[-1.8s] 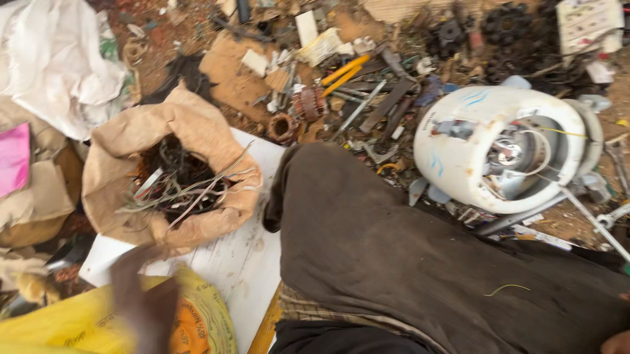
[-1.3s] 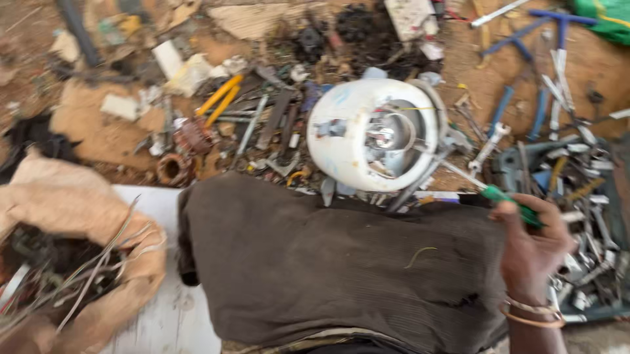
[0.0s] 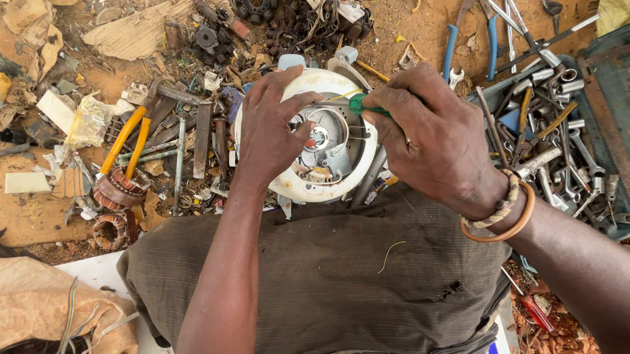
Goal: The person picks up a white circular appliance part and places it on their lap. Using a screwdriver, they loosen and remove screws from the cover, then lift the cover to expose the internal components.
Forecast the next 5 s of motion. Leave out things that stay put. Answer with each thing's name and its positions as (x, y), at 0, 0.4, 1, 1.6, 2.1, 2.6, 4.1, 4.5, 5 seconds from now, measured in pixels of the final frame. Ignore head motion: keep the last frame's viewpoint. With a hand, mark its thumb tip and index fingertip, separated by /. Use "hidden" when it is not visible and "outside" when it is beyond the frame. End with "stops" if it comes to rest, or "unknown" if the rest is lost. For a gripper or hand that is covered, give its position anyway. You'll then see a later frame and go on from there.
green-handled screwdriver: (354, 103) (359, 102) (393, 111) (346, 100) (350, 96) (358, 92) (359, 91) (357, 101) (357, 106)
left hand: (311, 128)/(317, 101) (316, 132)/(306, 71) (319, 133)/(322, 80) (339, 106)/(339, 102) (338, 103)/(331, 98) (330, 102)/(325, 97) (320, 119)/(302, 63) (313, 125)/(303, 58) (313, 126)/(304, 58)
right hand: (371, 120)/(374, 101) (369, 114)/(385, 95) (396, 138)/(398, 113) (378, 119)/(378, 99) (361, 120)/(356, 75) (390, 115)/(392, 98) (326, 98)/(345, 76) (322, 104)/(339, 76) (323, 107)/(347, 62)

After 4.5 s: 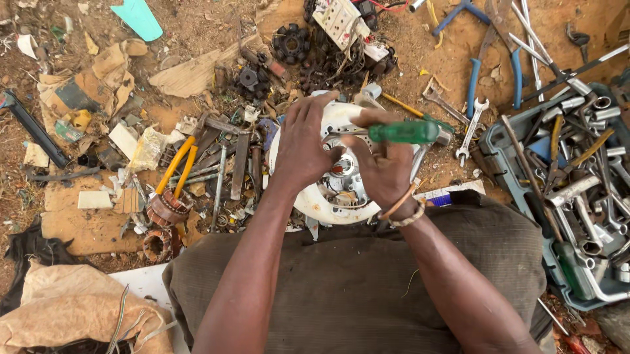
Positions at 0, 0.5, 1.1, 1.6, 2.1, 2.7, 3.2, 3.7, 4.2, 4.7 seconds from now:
green-handled screwdriver: (382, 132) (382, 137) (446, 112) (422, 217) (451, 244) (408, 238) (398, 246) (405, 250) (403, 233) (404, 219)
left hand: (341, 153)/(333, 94) (341, 154)/(333, 95) (324, 138)/(325, 119) (334, 200)/(336, 174) (345, 192)/(335, 187) (348, 205)/(349, 223) (346, 208)/(346, 220) (330, 199)/(329, 175) (331, 200)/(335, 179) (369, 214)/(362, 200)
right hand: (350, 135)/(365, 110) (350, 137)/(372, 98) (419, 110)/(431, 94) (430, 223)/(441, 202) (458, 253)/(512, 251) (406, 249)/(453, 247) (394, 263)/(410, 252) (419, 261)/(417, 254) (419, 265)/(406, 230) (411, 250)/(400, 213)

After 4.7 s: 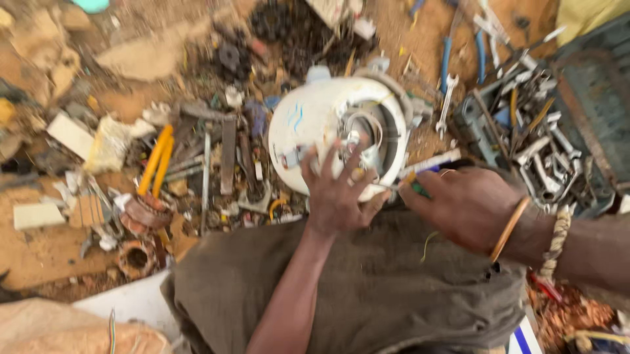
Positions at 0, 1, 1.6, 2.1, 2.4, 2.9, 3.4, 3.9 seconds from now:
green-handled screwdriver: (411, 186) (415, 184) (397, 182) (407, 184) (407, 184) (402, 192) (408, 194) (406, 200)
left hand: (380, 186)/(368, 174) (383, 173)/(365, 178) (381, 179)/(361, 178) (375, 177)/(361, 177) (374, 176)/(361, 177) (374, 176)/(358, 177) (368, 177)/(353, 182) (365, 209)/(348, 169)
right hand: (421, 214)/(407, 181) (426, 194)/(416, 181) (427, 205)/(410, 182) (420, 208)/(415, 181) (423, 208)/(411, 185) (413, 217)/(399, 187) (424, 228)/(426, 199) (434, 217)/(420, 208)

